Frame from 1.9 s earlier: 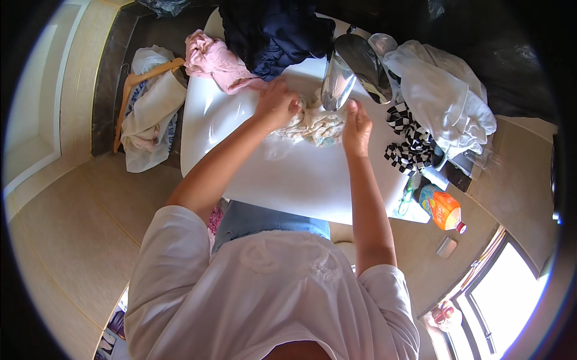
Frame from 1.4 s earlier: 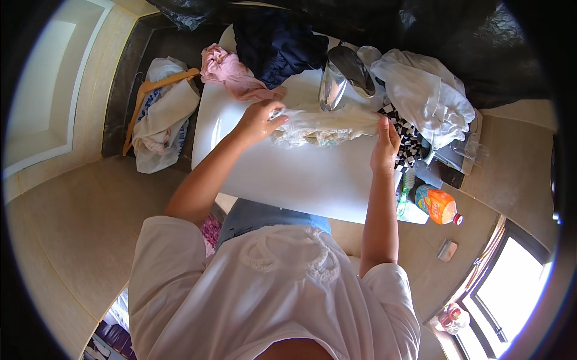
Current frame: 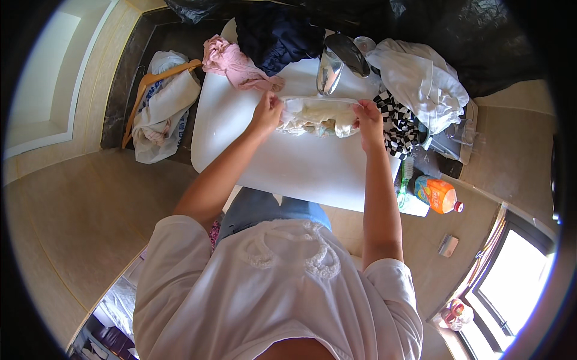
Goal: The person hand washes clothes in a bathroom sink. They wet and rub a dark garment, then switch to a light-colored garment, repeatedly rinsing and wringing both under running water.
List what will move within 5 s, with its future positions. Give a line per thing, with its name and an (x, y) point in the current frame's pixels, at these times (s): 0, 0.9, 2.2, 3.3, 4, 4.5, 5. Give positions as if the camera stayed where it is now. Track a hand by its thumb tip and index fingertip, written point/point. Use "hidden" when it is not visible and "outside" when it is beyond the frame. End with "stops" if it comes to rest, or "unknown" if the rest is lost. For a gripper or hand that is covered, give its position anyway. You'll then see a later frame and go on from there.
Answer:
light cream-colored garment: (317, 116) (310, 119) (316, 120) (326, 119) (313, 114) (330, 120) (311, 124)
left hand: (285, 105)/(280, 102) (308, 95)/(304, 88) (307, 96)/(314, 99) (287, 88)/(305, 87) (280, 85)/(302, 83) (298, 90)/(313, 92) (310, 93)/(315, 90)
right hand: (355, 105)/(354, 103) (312, 101)/(316, 95) (312, 94)/(310, 93) (292, 111)/(300, 91) (328, 91)/(319, 92) (310, 97)/(312, 83) (306, 113)/(324, 88)

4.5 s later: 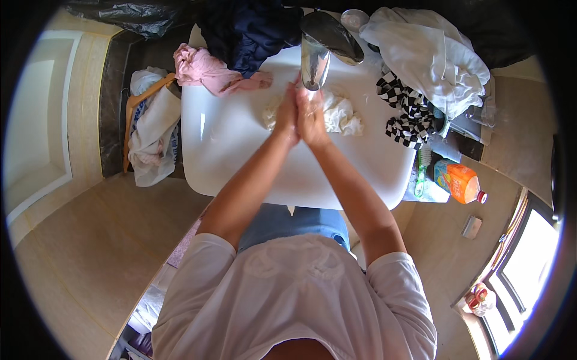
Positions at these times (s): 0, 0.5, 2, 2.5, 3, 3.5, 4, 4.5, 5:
light cream-colored garment: (330, 113) (309, 120) (327, 107) (332, 111) (315, 110) (313, 115) (316, 113) (309, 107) (318, 113)
left hand: (288, 83)/(307, 82) (302, 85)/(308, 80) (286, 76)/(298, 71) (294, 83)/(311, 85) (306, 85)/(310, 86) (307, 88)/(316, 86) (304, 91)/(306, 83) (292, 88)/(297, 83) (306, 90)/(314, 89)
right hand: (302, 91)/(303, 73) (301, 110)/(319, 76) (289, 110)/(296, 83) (297, 95)/(301, 81) (330, 82)/(322, 81) (317, 85)/(310, 79) (321, 82)/(317, 78) (329, 76)/(325, 73) (316, 86)/(310, 79)

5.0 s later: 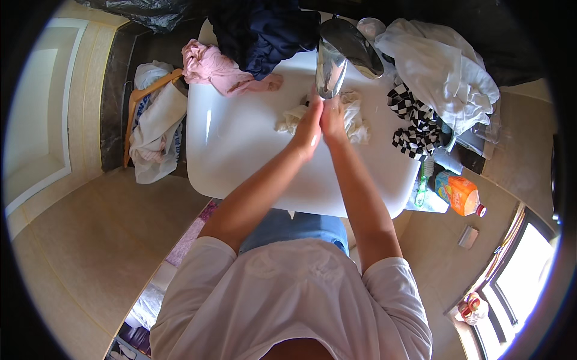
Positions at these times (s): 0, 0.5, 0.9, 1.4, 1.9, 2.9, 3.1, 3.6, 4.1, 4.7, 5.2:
light cream-colored garment: (326, 119) (343, 117) (339, 120) (314, 122) (318, 116) (309, 109) (311, 113) (319, 111) (294, 118) (312, 117) (318, 115)
left hand: (316, 95)/(324, 95) (314, 86)/(314, 86) (316, 100)/(317, 90) (302, 101)/(297, 91) (305, 111)/(305, 101) (308, 99)/(303, 95) (302, 100)/(300, 86) (308, 95)/(302, 80) (318, 94)/(323, 89) (306, 78)/(307, 75) (297, 86)/(298, 84)
right hand: (327, 92)/(321, 84) (323, 88)/(315, 87) (324, 93)/(320, 86) (338, 99)/(344, 94) (340, 103)/(338, 89) (319, 108)/(329, 92) (334, 94)/(336, 89) (330, 100)/(335, 89) (331, 90)/(319, 84) (324, 102)/(327, 91) (354, 91)/(348, 94)

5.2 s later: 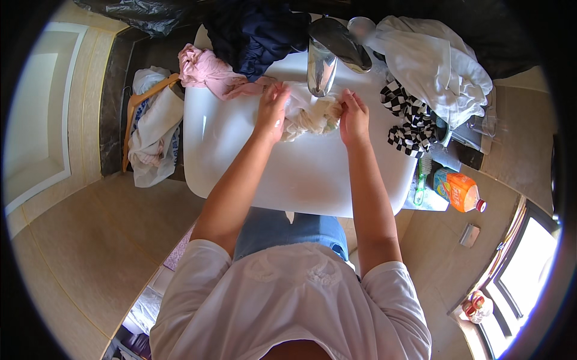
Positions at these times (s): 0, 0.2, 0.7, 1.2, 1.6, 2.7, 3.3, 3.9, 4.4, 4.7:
light cream-colored garment: (311, 115) (305, 114) (309, 112) (283, 119) (283, 117) (300, 117) (317, 114) (300, 115) (315, 124) (323, 124)
left hand: (290, 88)/(291, 86) (285, 78)/(289, 78) (299, 96)/(298, 84) (314, 100)/(317, 91) (310, 94)/(318, 93) (294, 95)/(307, 94) (303, 114)/(296, 88) (297, 108)/(289, 97) (293, 92)/(304, 89) (305, 96)/(311, 93)
right hand: (346, 90)/(340, 94) (325, 96)/(328, 97) (338, 92)/(337, 89) (308, 94)/(316, 89) (316, 90)/(318, 82) (302, 93)/(304, 83) (334, 92)/(328, 100) (315, 118)/(319, 103) (277, 102)/(286, 103) (303, 94)/(306, 98)

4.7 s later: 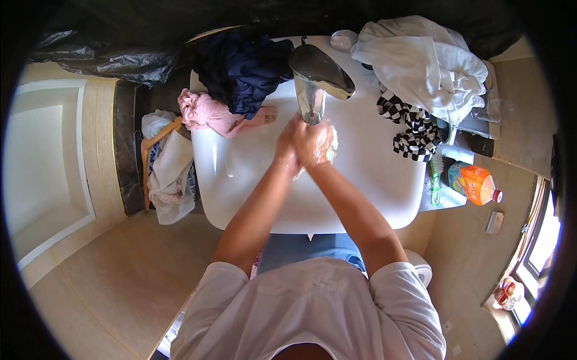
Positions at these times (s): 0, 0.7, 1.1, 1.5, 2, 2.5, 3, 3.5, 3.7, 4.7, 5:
light cream-colored garment: (326, 144) (312, 155) (312, 143) (308, 148) (316, 140) (312, 141) (312, 144) (318, 137) (315, 148) (317, 141) (318, 137)
left hand: (304, 120)/(311, 114) (313, 135)/(309, 130) (289, 129)/(292, 122) (305, 123)/(306, 115) (300, 126)/(292, 111) (308, 132)/(313, 122) (288, 117)/(297, 117) (296, 116)/(306, 109) (306, 122)/(316, 116) (302, 119)/(302, 112) (286, 115)/(287, 107)
right hand: (302, 119)/(306, 121) (318, 117)/(312, 108) (332, 117)/(331, 110) (315, 123)/(313, 109) (339, 111)/(343, 116) (312, 110)/(308, 106) (306, 114)/(305, 105) (290, 140)/(295, 119) (314, 111)/(313, 104) (333, 107)/(333, 104) (278, 150)/(285, 145)

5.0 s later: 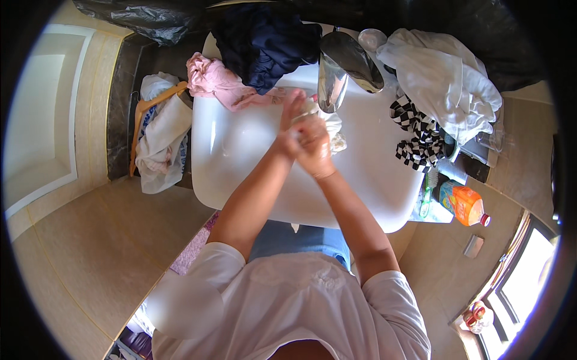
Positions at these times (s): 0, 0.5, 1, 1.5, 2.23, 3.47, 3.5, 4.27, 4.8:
light cream-colored garment: (328, 129) (331, 130) (318, 143) (320, 132) (340, 141) (320, 133) (323, 136) (323, 138) (318, 134)
left hand: (299, 99)/(301, 93) (310, 113)/(317, 102) (331, 133)/(323, 109) (312, 124)/(311, 112) (318, 111)/(324, 102) (313, 102)/(319, 97) (313, 103)/(318, 96) (321, 109)/(320, 107) (317, 137)/(315, 115)
right hand: (287, 133)/(295, 129) (292, 124)/(299, 122) (324, 116)/(323, 113) (341, 122)/(338, 110) (313, 115)/(315, 100) (329, 103)/(328, 93) (333, 101)/(332, 91) (321, 112)/(330, 104) (321, 142)/(320, 123)

